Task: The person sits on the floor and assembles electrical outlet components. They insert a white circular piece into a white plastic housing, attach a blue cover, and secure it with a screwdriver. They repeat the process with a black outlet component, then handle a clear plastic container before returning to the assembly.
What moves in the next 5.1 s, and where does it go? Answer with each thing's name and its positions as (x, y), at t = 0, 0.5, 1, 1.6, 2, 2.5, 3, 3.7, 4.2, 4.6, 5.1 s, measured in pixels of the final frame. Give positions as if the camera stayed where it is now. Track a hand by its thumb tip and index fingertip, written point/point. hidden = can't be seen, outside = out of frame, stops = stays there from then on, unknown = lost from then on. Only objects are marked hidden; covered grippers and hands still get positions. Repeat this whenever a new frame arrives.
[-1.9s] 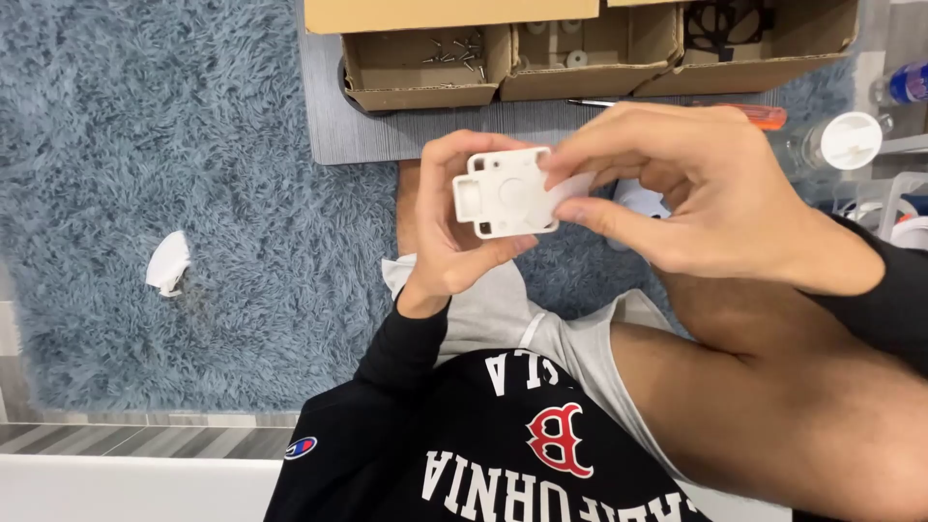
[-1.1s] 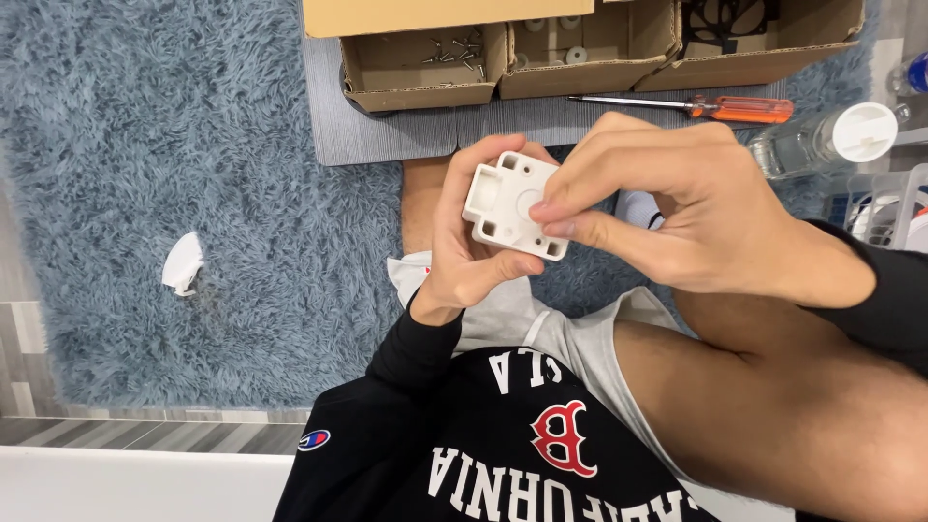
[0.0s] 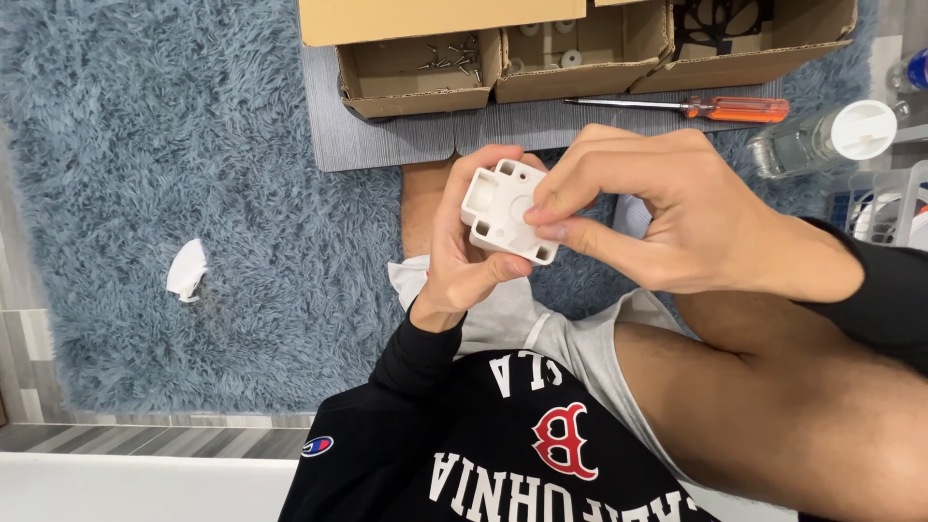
small folded white wipe: hidden hidden (553, 229) hidden hidden hidden hidden hidden hidden (558, 238) (520, 248)
left hand: (534, 275)/(513, 153) (535, 281)/(510, 156) (537, 288)/(506, 160) (532, 292)/(492, 167) (541, 297)/(495, 170) (544, 296)/(495, 173) (545, 299)/(497, 175) (545, 299)/(497, 176) (546, 303)/(497, 179) (540, 299)/(488, 176) (554, 294)/(500, 177)
right hand: (560, 242)/(548, 228) (562, 242)/(554, 231) (576, 223)/(548, 214) (564, 252)/(548, 236) (569, 253)/(550, 238) (575, 255)/(553, 243) (581, 256)/(556, 244) (577, 257)/(553, 246) (583, 259)/(558, 247) (575, 277)/(545, 232) (554, 254)/(537, 238)

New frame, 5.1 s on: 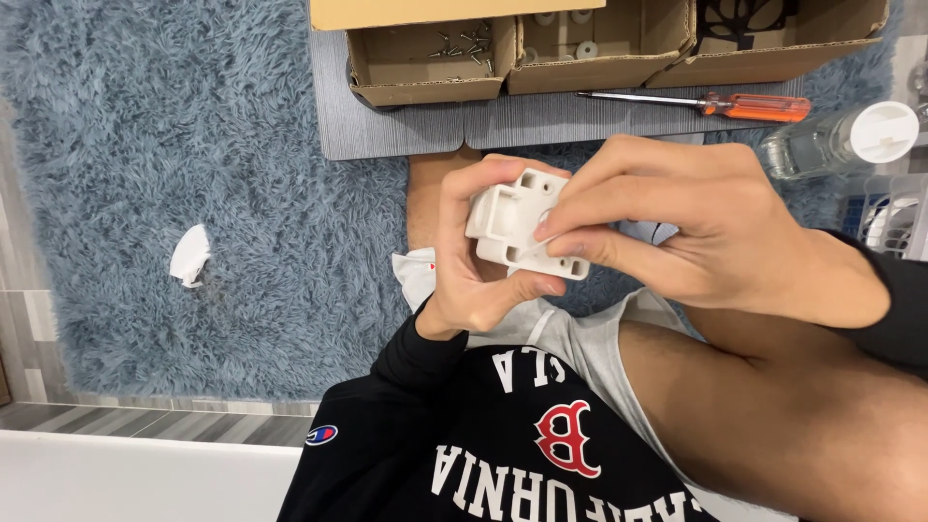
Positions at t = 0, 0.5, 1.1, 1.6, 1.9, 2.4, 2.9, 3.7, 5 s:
white plastic outlet housing: (523, 225) (524, 223) (522, 224) (524, 224) (523, 224) (522, 223) (522, 228) (535, 255) (542, 248)
small folded white wipe: (534, 245) (534, 239) (533, 253) (530, 250) (530, 244) (529, 244) (536, 255) (545, 215) (550, 196)
left hand: (566, 293)/(514, 171) (569, 295)/(514, 168) (569, 295)/(514, 171) (571, 293)/(517, 171) (568, 293)/(514, 171) (567, 294)/(513, 172) (564, 300)/(511, 175) (595, 295)/(511, 224) (595, 288)/(513, 214)
right hand: (568, 253)/(552, 236) (566, 241)/(557, 230) (567, 252)/(560, 239) (564, 250)/(556, 240) (562, 250)/(554, 234) (560, 247)/(552, 237) (570, 257)/(561, 240) (568, 222)/(567, 206) (568, 210)/(569, 192)

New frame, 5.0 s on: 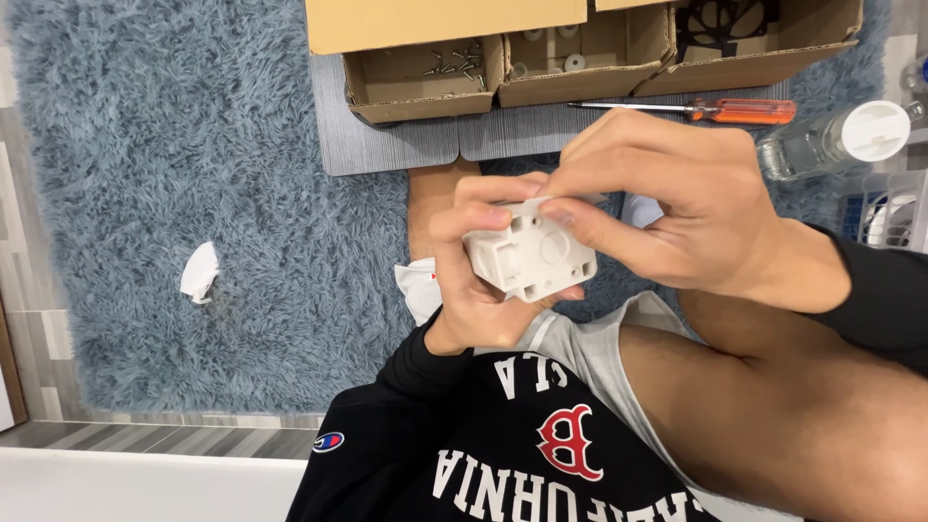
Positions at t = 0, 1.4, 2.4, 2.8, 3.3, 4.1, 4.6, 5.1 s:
white plastic outlet housing: (531, 251) (507, 43) outside outside outside stops
small folded white wipe: (536, 202) (662, 103) (620, 268) (615, 264) (592, 144) (600, 125) (459, 119) (459, 119)
left hand: (584, 289)/(501, 218) (536, 99)/(474, 7) outside outside outside (608, 247)/(624, 228) (679, 308)/(694, 245) (791, 273)/(755, 273)
right hand: (554, 214)/(554, 197) (663, 124)/(668, 112) (644, 259)/(640, 265) (647, 253)/(640, 259) (613, 154)/(605, 146) (625, 130)/(632, 130) outside (846, 400)/(895, 396)

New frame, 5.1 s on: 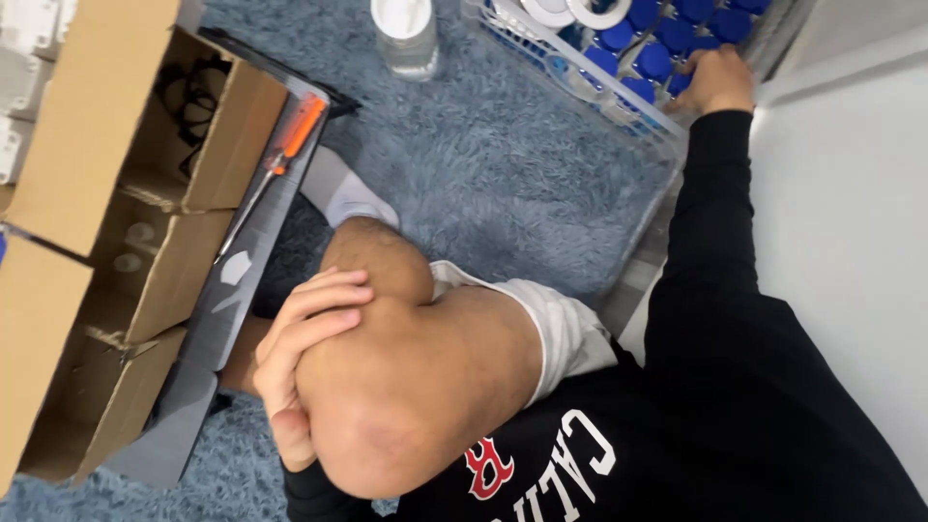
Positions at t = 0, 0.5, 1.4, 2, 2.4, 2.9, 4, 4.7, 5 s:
white outlet with blue cover: hidden (650, 17) (221, 287) (219, 291) (224, 291) (227, 293) (229, 298) (228, 304) (228, 308)
small white round plug: hidden hidden (216, 294) (205, 292) hidden hidden (214, 304) (202, 334) (189, 346)
left hand: (281, 424)/(365, 322) (286, 377)/(316, 307) (227, 360)/(184, 361) (212, 310)/(188, 303) (210, 306)/(196, 311) (210, 320)/(192, 308) (234, 314)/(193, 319) (224, 320)/(186, 322) (195, 338)/(176, 331)
right hand: (672, 110)/(689, 70) (639, 45)/outside (261, 286)/(196, 271) (256, 286)/(203, 267) (260, 281)/(208, 261) (269, 276)/(211, 262) (271, 277)/(218, 256) (273, 287)/(222, 265) (272, 285)/(220, 263)

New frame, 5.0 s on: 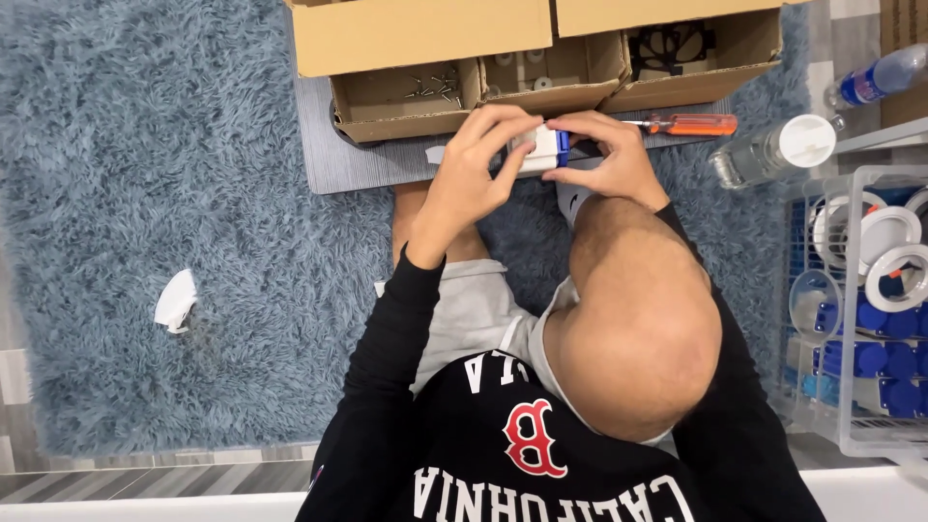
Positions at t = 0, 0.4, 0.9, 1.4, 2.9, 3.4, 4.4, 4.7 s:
small white round plug: (523, 141) (502, 86) hidden hidden hidden hidden hidden hidden
orange-handled screwdriver: (651, 125) (651, 125) (651, 125) (651, 125) (681, 167) (675, 171) stops
left hand: (528, 142)/(542, 125) (510, 105)/(494, 93) (542, 110)/(534, 105) (555, 163)/(553, 126) (557, 167)/(549, 128) stops
right hand: (547, 172)/(553, 124) (550, 182)/(551, 125) (551, 182)/(553, 124) (641, 147)/(652, 110) (731, 171)/(739, 154) (732, 156)/(725, 160) (739, 149)/(726, 156) (723, 159)/(715, 160)

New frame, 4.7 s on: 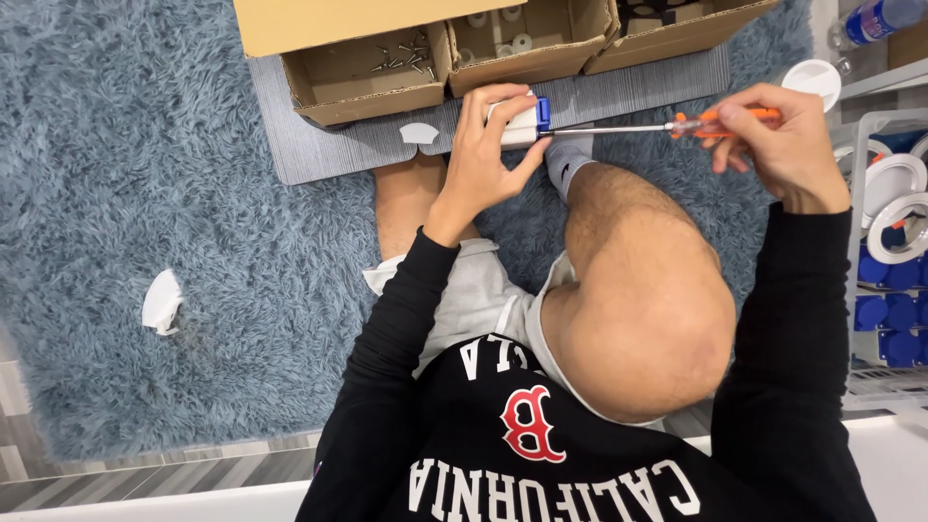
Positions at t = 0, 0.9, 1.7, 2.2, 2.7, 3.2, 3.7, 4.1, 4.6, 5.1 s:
white outlet with blue cover: (522, 122) (520, 117) (512, 128) (504, 122) (507, 125) stops
orange-handled screwdriver: (668, 126) (658, 126) (646, 134) (643, 121) (644, 137) stops
left hand: (544, 140)/(533, 97) (534, 141)/(529, 95) (525, 144)/(518, 106) stops
right hand: (723, 112)/(714, 113) (715, 124)/(710, 105) (700, 117)/(700, 109) (689, 98)/(686, 94) (702, 116)/(694, 122) (699, 122)/(695, 122) (697, 121)/(690, 131) (703, 115)/(692, 121) (707, 114)/(695, 112) (706, 117)/(697, 114)

